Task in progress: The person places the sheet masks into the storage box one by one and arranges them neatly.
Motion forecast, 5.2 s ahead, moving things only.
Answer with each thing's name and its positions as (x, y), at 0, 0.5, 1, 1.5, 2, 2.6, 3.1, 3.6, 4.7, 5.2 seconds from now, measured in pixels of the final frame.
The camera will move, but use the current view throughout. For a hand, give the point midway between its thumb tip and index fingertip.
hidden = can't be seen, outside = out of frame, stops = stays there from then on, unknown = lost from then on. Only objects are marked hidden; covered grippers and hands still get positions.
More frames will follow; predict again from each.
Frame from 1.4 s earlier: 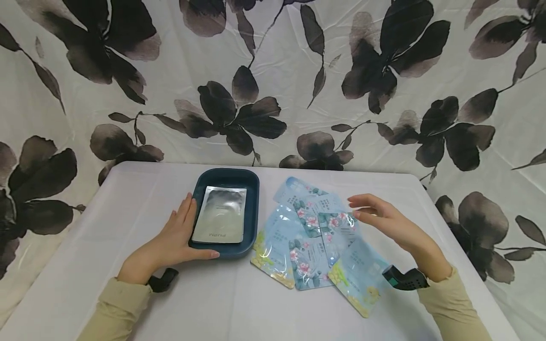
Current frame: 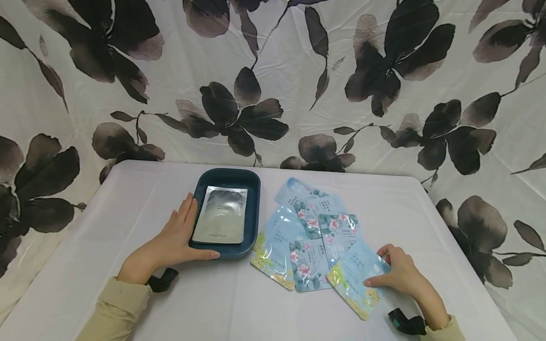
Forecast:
blue sheet mask with yellow flowers: (359, 278) (360, 272) (362, 263) (362, 256) (355, 248) (329, 230) (306, 216) (278, 204) (222, 201) (220, 208)
right hand: (362, 267) (364, 264) (364, 246) (361, 244) (354, 234) (327, 216) (304, 201) (278, 189) (223, 186) (220, 196)

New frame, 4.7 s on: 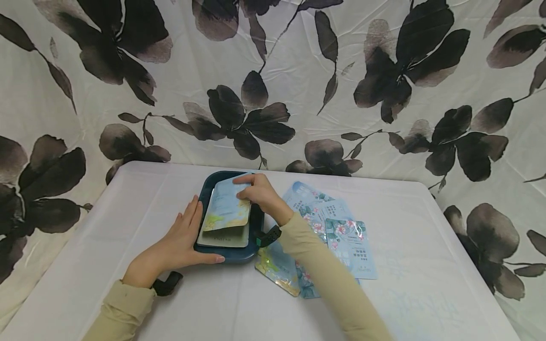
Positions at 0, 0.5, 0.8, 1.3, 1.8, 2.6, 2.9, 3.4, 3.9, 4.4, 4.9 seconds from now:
blue sheet mask with yellow flowers: (228, 205) (225, 211) (226, 214) stops
right hand: (228, 189) (225, 199) (225, 197) (227, 192) (255, 174) (338, 185) (348, 193) (346, 213) (339, 228) stops

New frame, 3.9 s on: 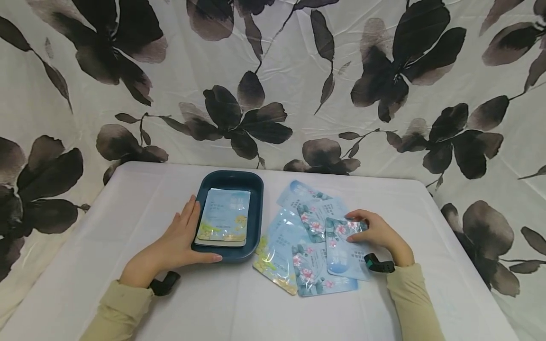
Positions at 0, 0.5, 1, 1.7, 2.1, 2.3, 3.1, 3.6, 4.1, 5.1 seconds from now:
blue sheet mask with pink lotus flowers: (348, 248) (347, 251) (342, 246) (325, 252) (322, 258) (320, 252) (307, 259) (302, 267) (297, 255) (294, 217)
right hand: (337, 227) (337, 233) (337, 230) (327, 236) (319, 235) (320, 229) (310, 238) (299, 248) (296, 240) (299, 213)

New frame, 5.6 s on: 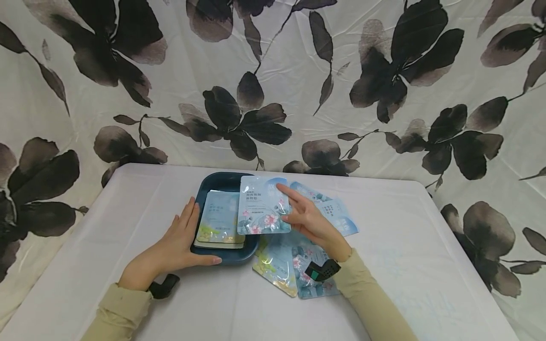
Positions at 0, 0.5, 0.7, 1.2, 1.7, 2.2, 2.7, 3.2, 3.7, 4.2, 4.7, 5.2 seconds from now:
blue sheet mask with pink lotus flowers: (264, 205) (237, 206) (227, 208) (222, 212) (223, 216) stops
right hand: (273, 200) (242, 199) (233, 200) (226, 208) (224, 206) (224, 203) (242, 189) (293, 178) (330, 180) (332, 192) (323, 206) (325, 208)

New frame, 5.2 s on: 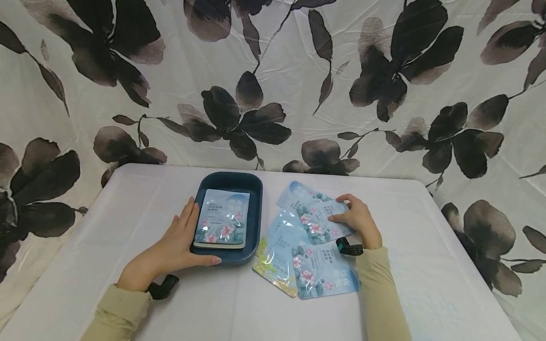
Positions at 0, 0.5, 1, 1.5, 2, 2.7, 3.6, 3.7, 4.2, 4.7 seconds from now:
blue sheet mask with pink lotus flowers: (327, 221) (328, 224) (322, 214) (317, 209) (314, 211) (298, 208) (255, 198) (248, 199) (226, 210) (220, 216)
right hand: (325, 207) (330, 209) (330, 200) (325, 200) (321, 198) (305, 190) (261, 177) (254, 176) (226, 185) (219, 194)

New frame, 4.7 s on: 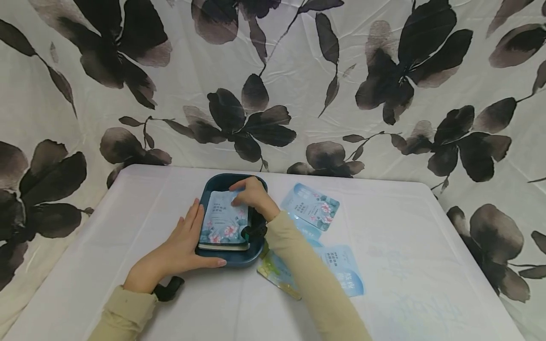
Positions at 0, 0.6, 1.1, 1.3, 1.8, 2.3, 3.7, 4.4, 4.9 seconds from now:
right hand: (223, 196) (223, 198) (225, 188) (231, 187) (264, 193) (310, 197) (335, 258) (329, 259) (326, 253)

